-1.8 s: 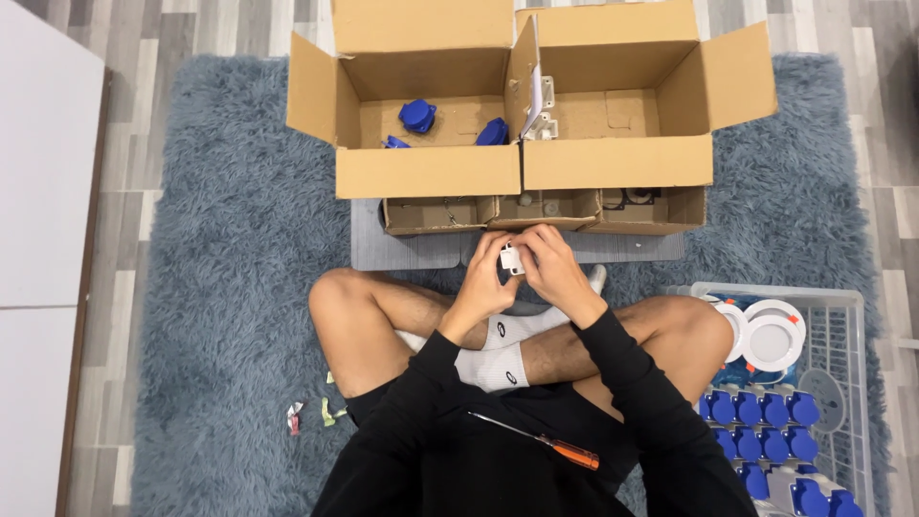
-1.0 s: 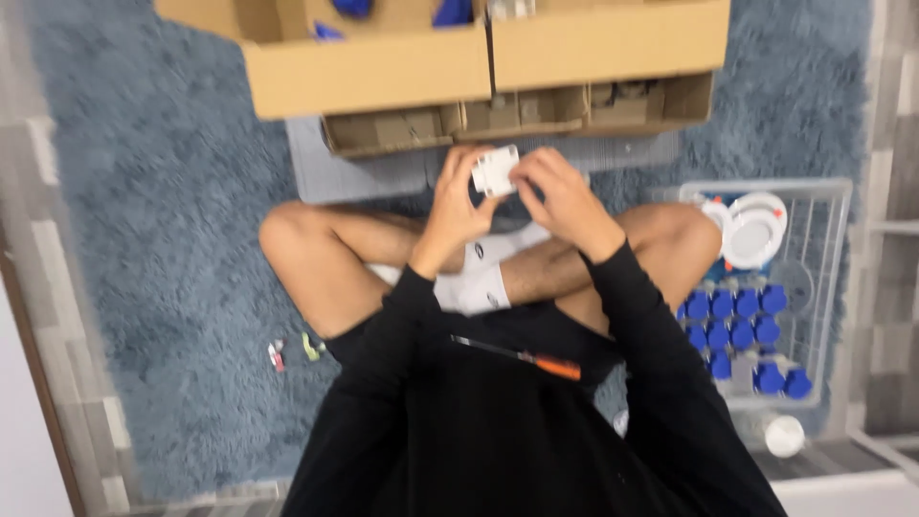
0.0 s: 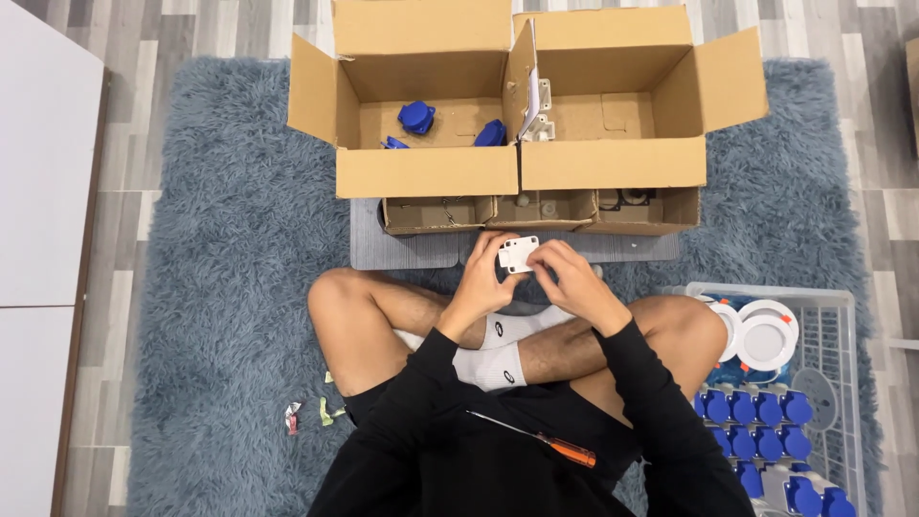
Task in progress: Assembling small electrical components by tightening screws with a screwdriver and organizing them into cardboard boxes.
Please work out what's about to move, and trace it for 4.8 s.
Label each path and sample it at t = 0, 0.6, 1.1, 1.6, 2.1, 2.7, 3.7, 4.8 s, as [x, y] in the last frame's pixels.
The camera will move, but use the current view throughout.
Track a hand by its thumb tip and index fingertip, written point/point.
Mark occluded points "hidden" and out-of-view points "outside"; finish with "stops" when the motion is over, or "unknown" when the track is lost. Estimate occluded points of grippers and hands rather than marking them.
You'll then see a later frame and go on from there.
white square plastic housing: [518, 254] [520, 266] [519, 258] [521, 258] [519, 259] [512, 262] [513, 275] [524, 277]
left hand: [526, 278]/[518, 239] [533, 287]/[515, 229] [526, 278]/[521, 238] [528, 279]/[524, 239] [524, 283]/[525, 241] [519, 275]/[507, 237] [510, 292]/[506, 252] [519, 302]/[515, 255]
right hand: [537, 266]/[530, 266] [559, 260]/[558, 255] [555, 260]/[557, 252] [530, 266]/[525, 265] [520, 271]/[516, 273] [553, 249]/[549, 246] [520, 292]/[519, 259] [532, 292]/[530, 252]

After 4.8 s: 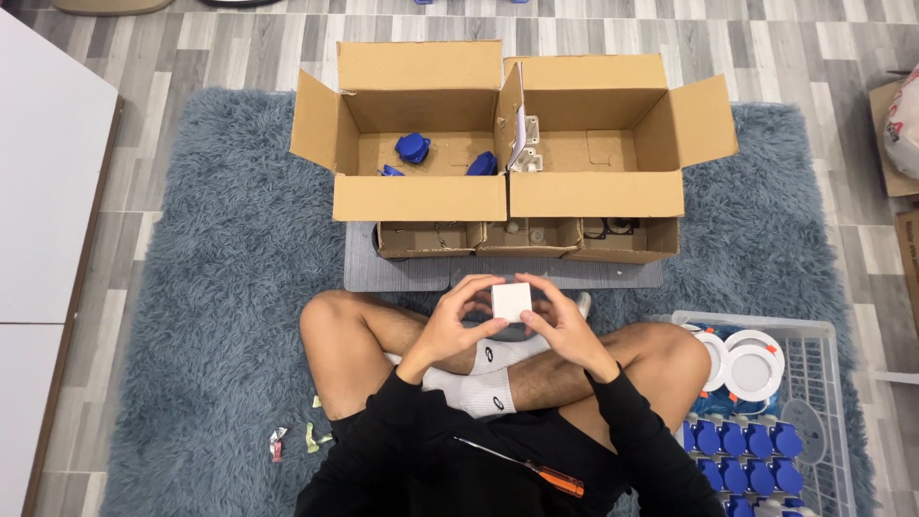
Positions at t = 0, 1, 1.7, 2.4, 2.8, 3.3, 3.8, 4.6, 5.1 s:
white square plastic housing: [511, 302] [552, 188] [559, 124] stops
white socket with blue cap: hidden hidden hidden hidden hidden [784, 515] [836, 460] [494, 285] [485, 262]
left hand: [506, 325]/[503, 280] [492, 324]/[492, 292] [487, 349]/[486, 328] [486, 347]/[485, 330] [490, 349]/[488, 330] [491, 346]/[489, 325] [498, 338]/[496, 319] [491, 305]/[483, 271] [488, 280]/[474, 248]
right hand: [520, 317]/[518, 278] [560, 207]/[572, 165] [564, 135]/[576, 116] [565, 132]/[595, 106] [771, 305]/[800, 294] [754, 509]/[806, 505] [806, 452]/[862, 468] [495, 309]/[512, 270] [513, 290]/[523, 263]

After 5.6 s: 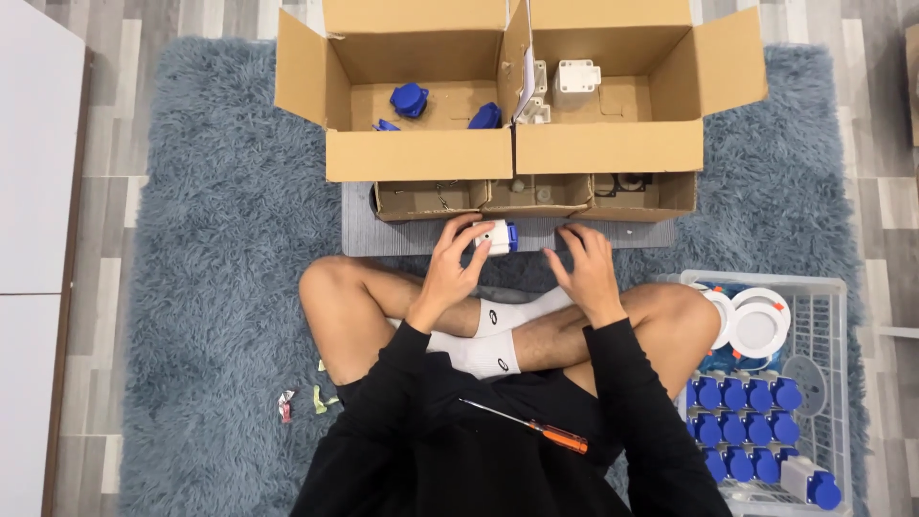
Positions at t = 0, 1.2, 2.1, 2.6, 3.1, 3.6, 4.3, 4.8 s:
left hand: [487, 243]/[494, 224] [490, 246]/[488, 233] [498, 243]/[483, 234] [490, 242]/[491, 227] [540, 206]/[536, 202] [513, 259]/[507, 243] [502, 255]/[494, 234] [501, 256]/[493, 236]
right hand: [547, 249]/[560, 228] [488, 259]/[498, 226] [487, 259]/[497, 226] [488, 257]/[499, 226] [489, 256]/[502, 223] [490, 259]/[500, 221] [537, 422]/[529, 412] [557, 431]/[539, 410]

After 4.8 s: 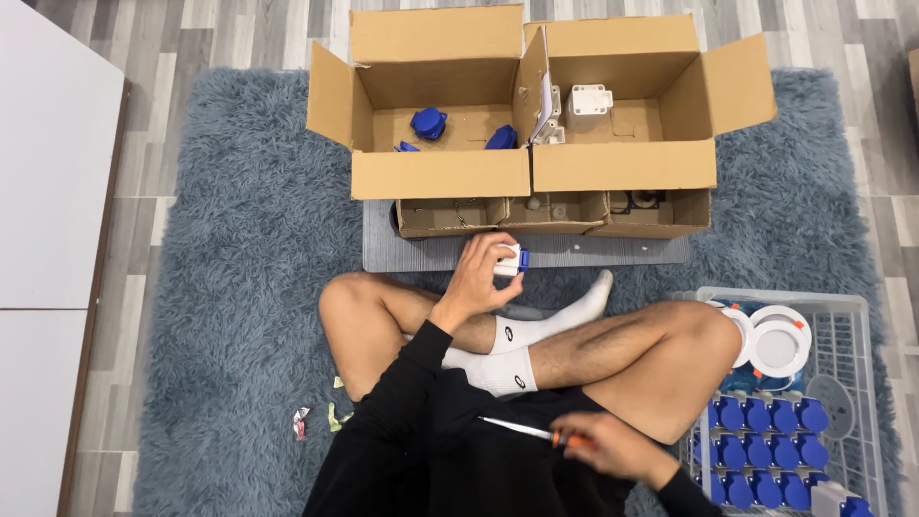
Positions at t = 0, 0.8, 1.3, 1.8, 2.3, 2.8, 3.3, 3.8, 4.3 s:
orange-handled screwdriver: [556, 438] [620, 300] [615, 293] stops
right hand: [575, 453]/[556, 431] [652, 305]/[653, 295] [646, 293]/[645, 285] [631, 293]/[631, 283] [626, 291]/[624, 284] [629, 284]/[623, 279] [635, 281]/[618, 280] [622, 292]/[619, 274] [626, 290]/[620, 279]

